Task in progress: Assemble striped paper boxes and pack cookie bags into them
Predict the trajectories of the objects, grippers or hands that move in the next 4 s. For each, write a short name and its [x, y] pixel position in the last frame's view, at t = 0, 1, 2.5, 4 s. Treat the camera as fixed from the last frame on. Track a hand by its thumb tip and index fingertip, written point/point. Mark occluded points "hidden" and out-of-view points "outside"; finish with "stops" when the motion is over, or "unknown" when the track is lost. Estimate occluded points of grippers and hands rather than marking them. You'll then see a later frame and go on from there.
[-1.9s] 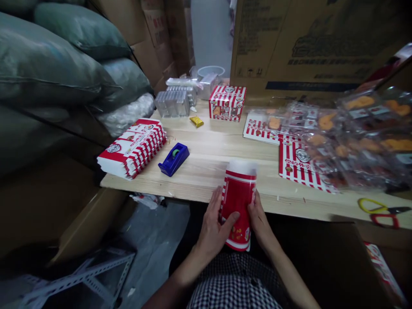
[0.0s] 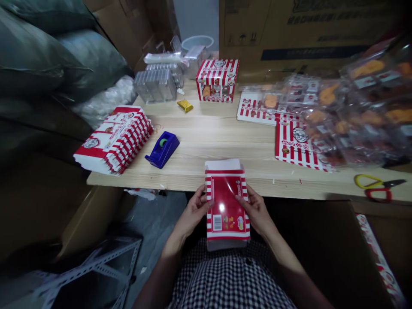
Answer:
red and white striped paper box: [227, 204] [227, 201] [225, 217] [224, 217]
left hand: [215, 201]/[213, 186] [207, 207]/[206, 190] [207, 192]/[209, 190] [209, 184]/[215, 179]
right hand: [236, 196]/[235, 181] [247, 197]/[248, 179] [240, 192]/[241, 190] [237, 184]/[230, 179]

